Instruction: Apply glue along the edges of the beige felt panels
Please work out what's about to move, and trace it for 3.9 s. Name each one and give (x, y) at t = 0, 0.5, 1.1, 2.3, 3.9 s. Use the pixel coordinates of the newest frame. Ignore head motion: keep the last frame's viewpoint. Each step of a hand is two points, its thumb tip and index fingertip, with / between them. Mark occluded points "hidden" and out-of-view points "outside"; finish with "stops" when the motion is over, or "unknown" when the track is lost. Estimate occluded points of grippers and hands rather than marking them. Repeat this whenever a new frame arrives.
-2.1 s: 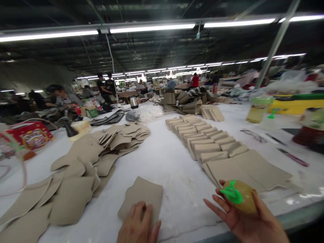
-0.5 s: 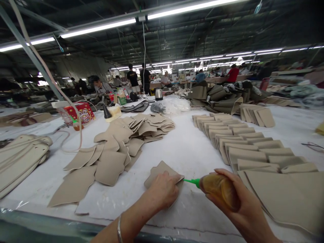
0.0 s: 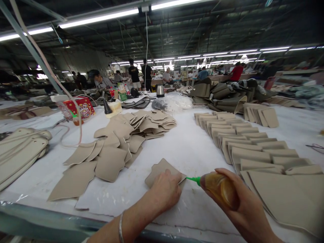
glue bottle with green nozzle: (219, 188) (221, 190) (223, 192) (221, 207) (224, 186)
left hand: (176, 186)/(181, 180) (178, 187)/(180, 181) (176, 186)/(182, 176) (176, 184)/(179, 173) (176, 184)/(181, 176)
right hand: (211, 191)/(217, 174) (214, 190)/(219, 174) (217, 193)/(223, 179) (214, 211)/(219, 193) (219, 188)/(225, 176)

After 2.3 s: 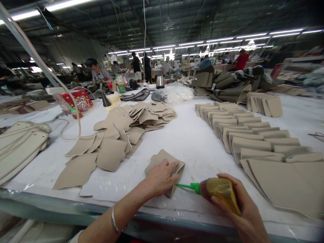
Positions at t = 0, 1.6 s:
glue bottle with green nozzle: (219, 193) (223, 174)
right hand: (213, 196)/(217, 180) (217, 175)/(224, 164)

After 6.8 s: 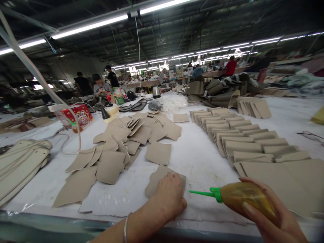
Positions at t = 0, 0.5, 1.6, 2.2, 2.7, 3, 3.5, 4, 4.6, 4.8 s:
glue bottle with green nozzle: (246, 200) (238, 194) (216, 187) (217, 191) (218, 192) (216, 198) (215, 213) (217, 196) (215, 199) (218, 186)
left hand: (180, 200)/(179, 184) (175, 192)/(179, 184) (175, 190)/(183, 190) (173, 190)/(179, 190) (173, 188)/(181, 183) (172, 189)/(180, 179) stops
right hand: (243, 199)/(243, 181) (232, 195)/(236, 176) (209, 188)/(215, 173) (213, 189)/(218, 175) (213, 194)/(216, 179) (212, 199)/(214, 185) (212, 208)/(213, 192) (212, 198)/(216, 184) (211, 195)/(213, 180) (213, 187)/(218, 174)

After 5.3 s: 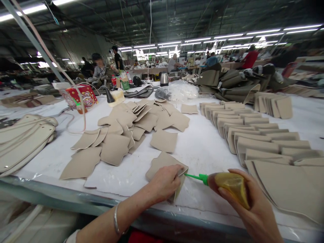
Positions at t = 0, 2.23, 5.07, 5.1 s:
glue bottle with green nozzle: (228, 187) (225, 202) hidden hidden
beige felt panel: (167, 172) (164, 172) (191, 109) (191, 109)
beige felt panel: (180, 121) (180, 121) (193, 167) (193, 167)
left hand: (177, 176)/(187, 169) (176, 176)/(183, 167) (200, 192)/(200, 167) (198, 190)/(198, 166)
right hand: (221, 184)/(228, 171) (223, 196)/(220, 182) unknown

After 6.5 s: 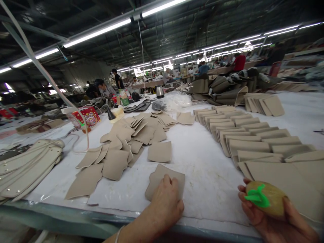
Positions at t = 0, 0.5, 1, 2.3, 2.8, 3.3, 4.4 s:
glue bottle with green nozzle: (267, 199) (265, 199) (234, 182) (211, 177) (210, 183) (211, 186) (208, 203)
beige felt panel: (165, 184) (164, 182) (162, 180) (161, 179) (161, 180) stops
left hand: (179, 200)/(177, 188) (178, 200)/(178, 186) (168, 181)/(178, 172) (171, 183)/(177, 180) (171, 184)/(176, 181) (171, 184)/(177, 176) (172, 186)/(177, 176)
right hand: (275, 194)/(254, 184) (276, 194)/(256, 184) (227, 186)/(233, 165) (203, 177)/(210, 163) (205, 180)/(208, 168) (207, 187)/(211, 174) (206, 198)/(208, 184)

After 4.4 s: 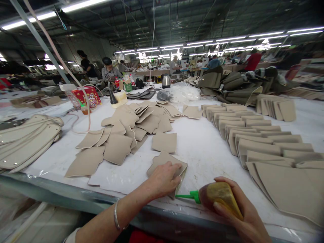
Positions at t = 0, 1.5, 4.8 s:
glue bottle with green nozzle: (219, 198) (223, 185) hidden
beige felt panel: (167, 171) (169, 170) (201, 112)
beige felt panel: (164, 142) (164, 142) (161, 151)
left hand: (178, 177)/(183, 167) (178, 175)/(183, 167) (174, 160)/(175, 150)
right hand: (218, 194)/(219, 180) (219, 184)/(223, 171) unknown

